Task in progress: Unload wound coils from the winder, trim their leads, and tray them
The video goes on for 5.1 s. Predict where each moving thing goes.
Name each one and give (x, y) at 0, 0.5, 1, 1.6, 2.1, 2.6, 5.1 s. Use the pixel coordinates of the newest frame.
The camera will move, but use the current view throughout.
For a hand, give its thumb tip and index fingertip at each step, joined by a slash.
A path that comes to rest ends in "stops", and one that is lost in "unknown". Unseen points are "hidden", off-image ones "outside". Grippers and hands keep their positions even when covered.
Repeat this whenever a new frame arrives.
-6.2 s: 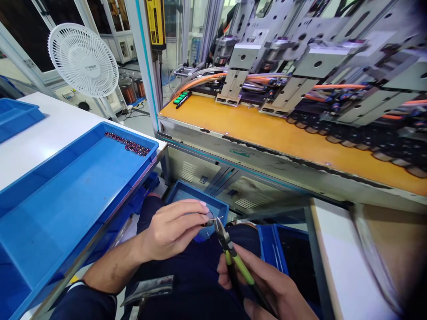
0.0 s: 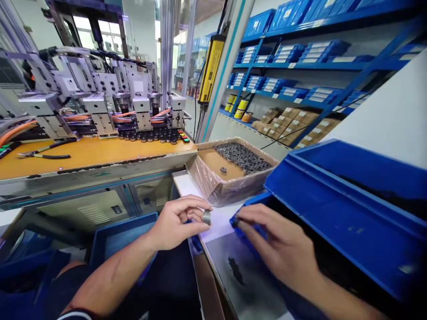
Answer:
steel stator core: (206, 216) (229, 245) (226, 245) (228, 247) (223, 247) (222, 248) (195, 224)
black plastic end cap: (236, 220) (237, 248) (235, 250) (235, 252) (231, 250) (230, 252) (191, 224)
left hand: (210, 230)/(211, 211) (241, 271)/(234, 237) (234, 267)/(231, 235) (240, 276)/(234, 238) (235, 273)/(228, 237) (234, 275)/(228, 239) (204, 239)/(202, 219)
right hand: (247, 221)/(241, 217) (244, 245)/(236, 240) (244, 251)/(239, 245) (242, 256)/(235, 246) (236, 255)/(232, 245) (235, 256)/(229, 247) (244, 215)/(240, 212)

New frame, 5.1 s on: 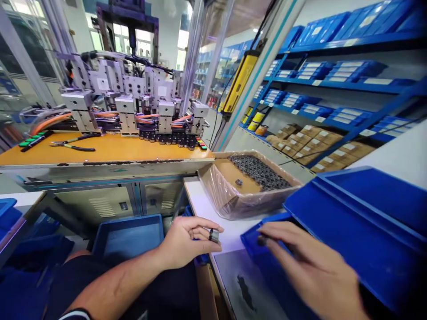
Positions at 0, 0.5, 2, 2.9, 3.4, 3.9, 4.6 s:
steel stator core: (215, 236) (238, 254) (250, 263) (196, 163) (184, 140) hidden hidden
steel stator core: (238, 183) (238, 183) (238, 183) (238, 183) (238, 183) (244, 186) (211, 216)
black plastic end cap: (210, 235) (233, 252) (246, 257) hidden hidden hidden hidden
black plastic end cap: (262, 240) (247, 257) (254, 269) hidden hidden hidden hidden
left hand: (226, 253)/(220, 231) (249, 277)/(242, 246) (248, 270)/(247, 247) (198, 171)/(196, 170) (188, 146)/(188, 140) (252, 187)/(250, 181) (219, 226)/(218, 211)
right hand: (270, 235)/(265, 230) (255, 261)/(250, 255) (257, 269)/(254, 261) (251, 258)/(244, 243) (280, 234)/(274, 230) (274, 246)/(274, 255) (278, 227)/(276, 227)

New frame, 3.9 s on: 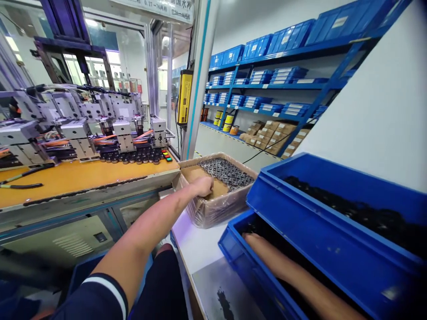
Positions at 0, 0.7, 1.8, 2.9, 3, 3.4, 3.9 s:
steel stator core: (211, 190) (165, 235) (183, 278) (183, 283) stops
black plastic end cap: hidden (236, 223) (190, 283) (188, 287) stops
left hand: (217, 190)/(215, 185) (169, 245)/(170, 228) (192, 302)/(189, 263) (191, 314)/(188, 270) stops
right hand: (241, 247)/(243, 257) (231, 229)/(233, 228) (200, 280)/(191, 274) (199, 289)/(189, 281) stops

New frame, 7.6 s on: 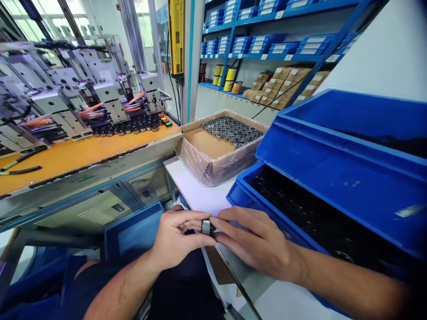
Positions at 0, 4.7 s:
left hand: (217, 247)/(211, 215) (174, 181)/(180, 176)
right hand: (220, 232)/(213, 222) (274, 188)/(266, 189)

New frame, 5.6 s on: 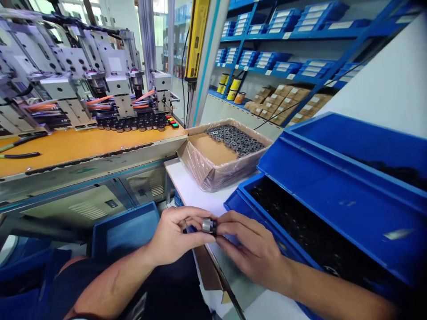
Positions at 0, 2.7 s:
steel stator core: (207, 226) (190, 217)
left hand: (216, 243)/(214, 217) (205, 244)/(204, 211)

